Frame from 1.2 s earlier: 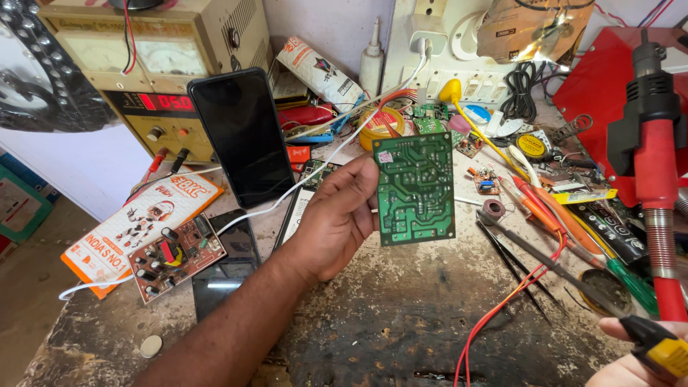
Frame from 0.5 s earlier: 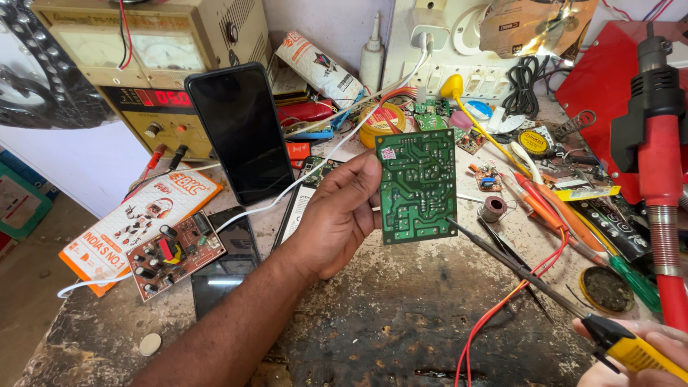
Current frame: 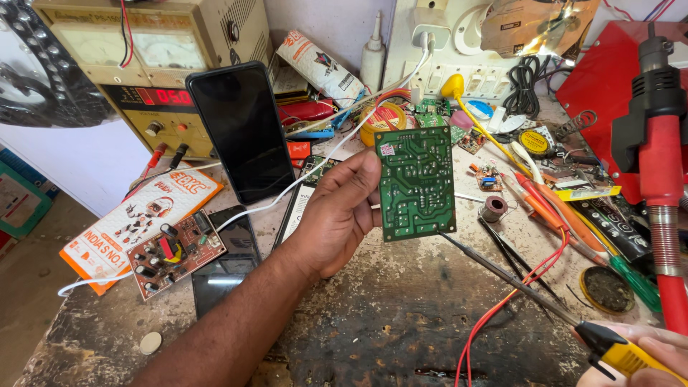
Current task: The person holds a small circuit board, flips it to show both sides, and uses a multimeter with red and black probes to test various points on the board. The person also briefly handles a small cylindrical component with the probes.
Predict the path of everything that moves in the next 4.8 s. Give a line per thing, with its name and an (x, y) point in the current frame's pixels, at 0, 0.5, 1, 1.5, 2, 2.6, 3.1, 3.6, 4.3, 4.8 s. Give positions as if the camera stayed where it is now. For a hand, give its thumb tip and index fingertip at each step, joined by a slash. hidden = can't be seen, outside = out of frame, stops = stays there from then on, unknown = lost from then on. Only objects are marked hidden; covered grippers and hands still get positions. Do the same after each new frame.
green circuit board: (416, 184) (420, 188) (421, 192) (428, 195) (429, 197) (428, 199) stops
yellow and black soldering iron: (583, 328) (565, 324) (548, 313) (563, 274) (572, 276) (577, 281) (569, 281) (599, 290) (569, 306) (578, 311)
left hand: (370, 159)/(400, 169) (377, 162)/(407, 167) (377, 168)/(408, 164) (383, 169)/(416, 164) (389, 177)/(414, 154) (390, 179)/(415, 157) (395, 184)/(415, 158) (392, 177)/(414, 158) (395, 178)/(417, 162) (390, 174)/(414, 165)
right hand: (666, 330)/(641, 311) (666, 343)/(644, 322) (643, 338)/(622, 318) (640, 289)/(600, 285) (646, 296)/(607, 288) (650, 300)/(614, 294) (641, 301)/(612, 303) (677, 326)/(633, 309) (632, 335)/(593, 321) (651, 331)/(608, 317)

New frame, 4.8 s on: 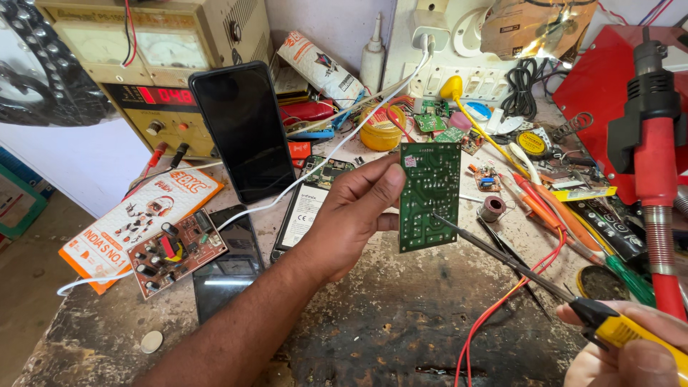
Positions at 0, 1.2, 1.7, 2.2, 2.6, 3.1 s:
yellow and black soldering iron: (581, 307) (644, 299) (623, 278) (577, 287) (576, 286) (580, 280)
left hand: (397, 171)/(420, 163) (378, 160)/(411, 156) (386, 166)/(413, 149) (387, 168)/(419, 152) (390, 170)/(421, 155) (399, 178)/(430, 158)
right hand: (653, 326)/(610, 313) (671, 312)/(639, 306) (648, 320)/(620, 316) (644, 318)/(618, 306) (642, 317)/(618, 305) (642, 304)/(610, 295)

